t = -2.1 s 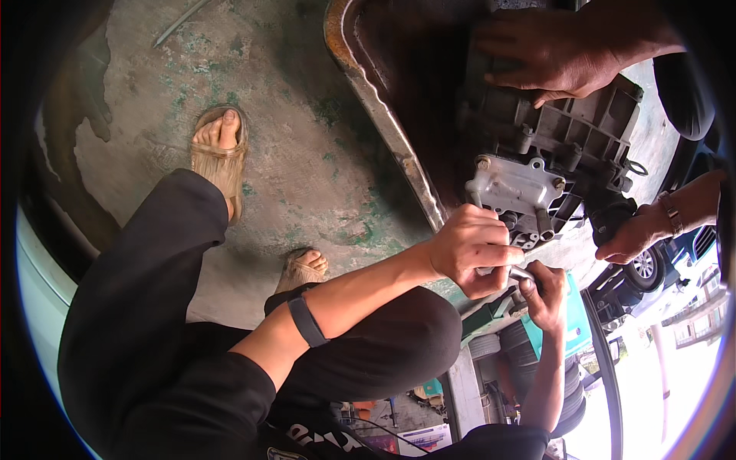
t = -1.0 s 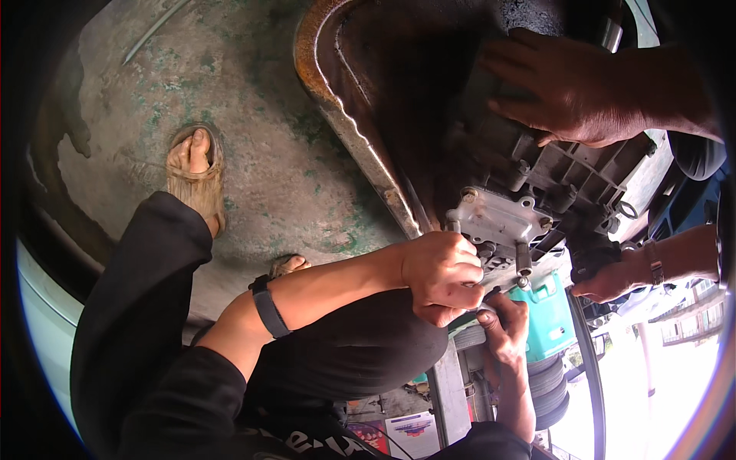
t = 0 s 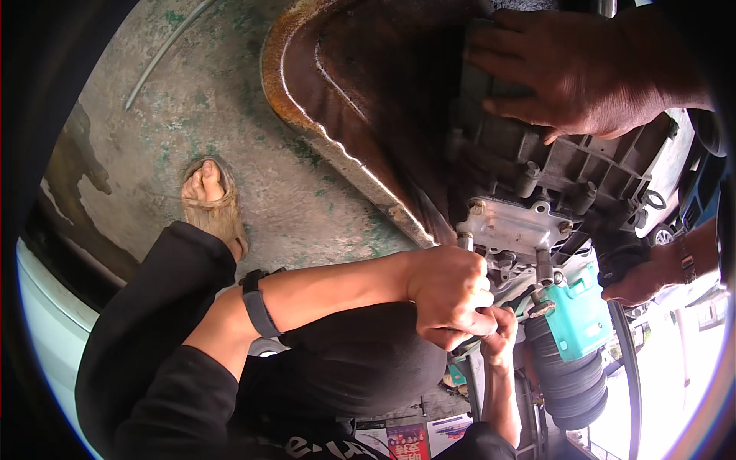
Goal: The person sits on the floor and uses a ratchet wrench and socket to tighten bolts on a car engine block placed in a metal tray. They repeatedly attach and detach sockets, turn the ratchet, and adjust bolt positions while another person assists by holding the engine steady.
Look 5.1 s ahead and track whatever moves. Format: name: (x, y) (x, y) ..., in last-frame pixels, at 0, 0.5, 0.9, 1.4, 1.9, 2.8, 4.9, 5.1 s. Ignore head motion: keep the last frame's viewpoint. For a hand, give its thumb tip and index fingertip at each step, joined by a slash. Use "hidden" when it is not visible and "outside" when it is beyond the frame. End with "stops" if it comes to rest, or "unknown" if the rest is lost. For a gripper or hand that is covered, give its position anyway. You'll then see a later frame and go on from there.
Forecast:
chrome ratchet wrench with socket: (474, 316) (476, 311) (460, 323) (436, 327) (475, 291) (506, 290) (502, 297) (503, 299)
left hand: (459, 332)/(468, 318) (495, 326)/(490, 314) (439, 327)/(448, 316) (418, 326)/(427, 323) (415, 294)/(423, 272) (482, 278)/(463, 279) (487, 284)/(485, 283) (493, 288)/(485, 289)
right hand: (472, 329)/(473, 324) (477, 338)/(454, 340) (453, 326)/(473, 325) (431, 332)/(455, 332) (467, 318)/(483, 316) (526, 302)/(549, 285) (504, 297)/(529, 297) (505, 294)/(532, 293)

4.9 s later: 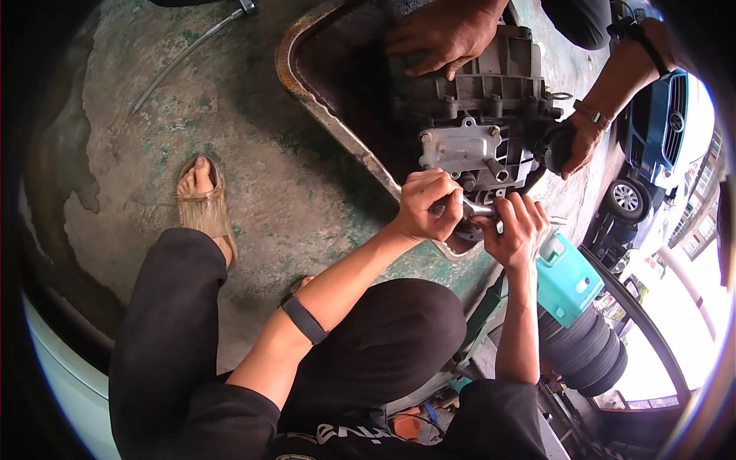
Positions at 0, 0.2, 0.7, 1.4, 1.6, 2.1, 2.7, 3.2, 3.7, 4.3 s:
chrome ratchet wrench with socket: (474, 208) (475, 209) (474, 210) (475, 209) (476, 208) (476, 210) (477, 208) (408, 247) (461, 240) (473, 218)
left hand: (455, 191)/(454, 192) (461, 194)/(455, 196) (461, 195)/(455, 197) (464, 196)/(460, 197) (464, 196)/(461, 198) (466, 198)/(461, 202) (472, 199)/(461, 199) (407, 232)/(398, 237) (456, 228)/(444, 231) (489, 207)/(473, 208)
right hand: (477, 217)/(497, 207) (476, 214)/(498, 204) (478, 217)/(498, 201) (472, 215)/(490, 200) (474, 216)/(490, 201) (472, 218)/(491, 206) (475, 214)/(490, 200) (411, 248)/(421, 255) (452, 247)/(465, 237) (466, 229)/(464, 231)

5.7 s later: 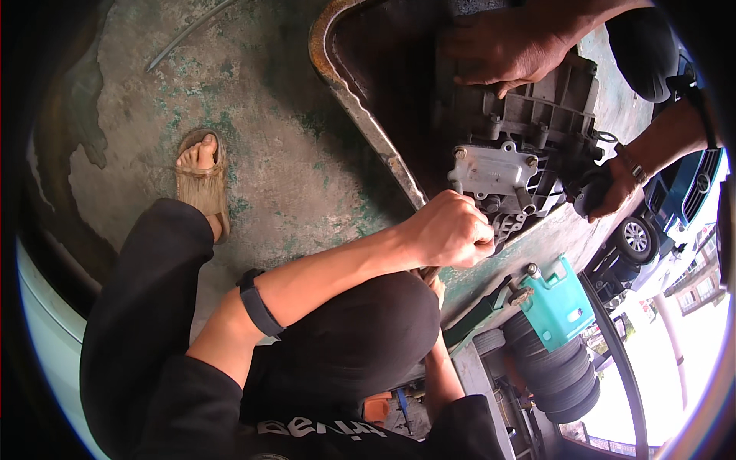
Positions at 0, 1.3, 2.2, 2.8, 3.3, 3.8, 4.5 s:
chrome ratchet wrench with socket: (446, 259) (485, 259) (454, 260) (406, 234) (332, 245) (353, 293) (366, 296)
left hand: (483, 242)/(466, 241) (490, 231)/(470, 239) (486, 240)/(461, 243) (398, 225)/(387, 228) (347, 206)/(337, 170) (376, 252)/(363, 243) (403, 249)/(389, 239)
right hand: (409, 271)/(412, 276) (490, 276)/(490, 274) (417, 282)/(431, 291) (422, 252)/(429, 254) (351, 263)/(364, 257) (339, 300)/(359, 289) (346, 304)/(361, 288)

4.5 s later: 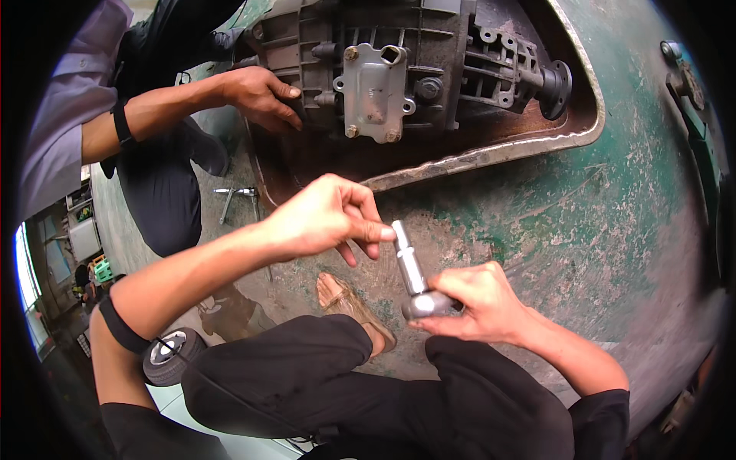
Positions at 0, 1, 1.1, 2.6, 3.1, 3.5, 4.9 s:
chrome ratchet wrench with socket: (428, 301) (402, 211) (399, 220) (414, 183) (411, 176) (405, 191) (398, 206)
left hand: (391, 232)/(374, 239) (423, 167)/(417, 165) (421, 166)/(407, 172) (404, 171)/(401, 169) (393, 171)/(400, 157) (391, 178)/(399, 166) (395, 208)/(394, 200)
right hand: (421, 321)/(434, 296) (396, 190)/(380, 190) (395, 196)/(378, 197) (409, 218)/(449, 203) (412, 210)/(451, 190) (394, 212)/(438, 196) (387, 233)/(429, 237)

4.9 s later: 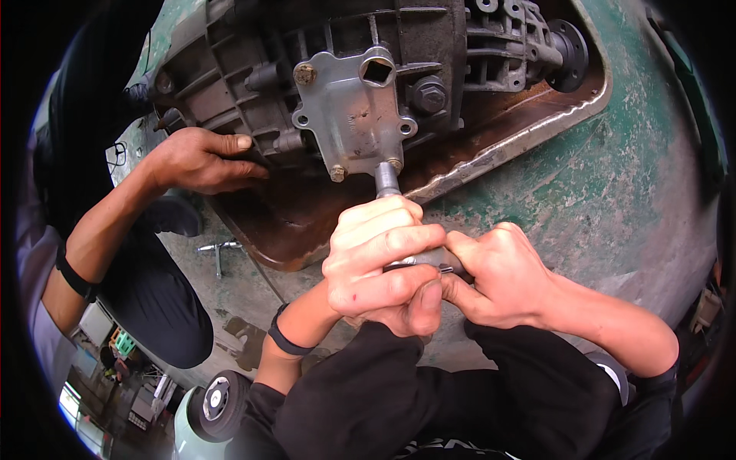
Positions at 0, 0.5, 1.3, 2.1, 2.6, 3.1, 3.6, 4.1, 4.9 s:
chrome ratchet wrench with socket: (428, 260) (425, 255) (430, 249) (450, 241) (459, 257) (430, 267) (440, 232) (413, 264) (414, 270)
left hand: (436, 281)/(430, 271) (443, 253)/(426, 256) (455, 249)/(454, 240) (445, 244)/(450, 239) (459, 266)/(457, 259) (443, 259)/(438, 260) (445, 239)/(448, 238) (394, 301)/(434, 245) (386, 303)/(408, 241)
right hand: (422, 289)/(462, 268) (424, 280)/(448, 255) (461, 283)/(491, 262) (456, 270)/(504, 243) (478, 275)/(513, 245) (437, 289)/(467, 269) (457, 262)/(503, 240) (411, 299)/(445, 287) (396, 295)/(419, 284)

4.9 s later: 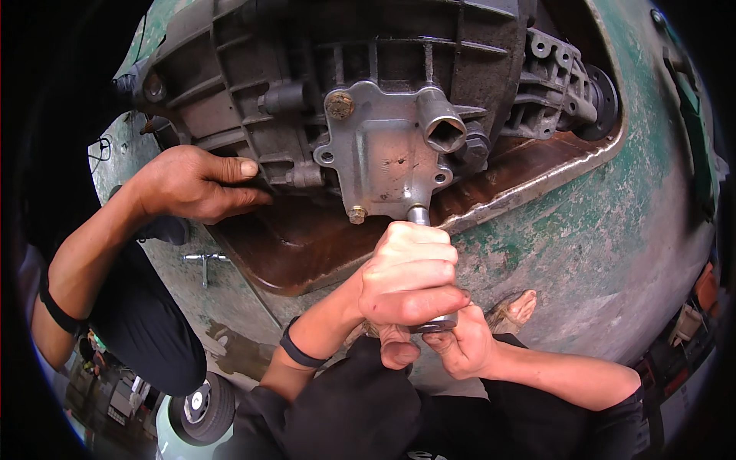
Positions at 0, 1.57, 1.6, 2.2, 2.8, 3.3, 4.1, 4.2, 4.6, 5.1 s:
chrome ratchet wrench with socket: (430, 316) (424, 310) (426, 310) (427, 305) (455, 293) (429, 306) (445, 302) (452, 296) (430, 301) (456, 294)
left hand: (419, 365)/(430, 291) (425, 314)/(436, 271) (425, 313)/(436, 271) (439, 317)/(431, 265) (444, 320)/(433, 256) (418, 329)/(441, 274) (451, 316)/(437, 265) (453, 321)/(441, 268) (439, 316)/(435, 260) (429, 322)/(435, 260)
right hand: (406, 334)/(426, 321) (393, 334)/(401, 319) (393, 334)/(400, 320) (419, 322)/(446, 311) (445, 311)/(495, 290) (414, 323)/(424, 306) (445, 327)/(479, 311) (471, 324)/(521, 302) (407, 327)/(420, 313) (456, 318)/(505, 300)

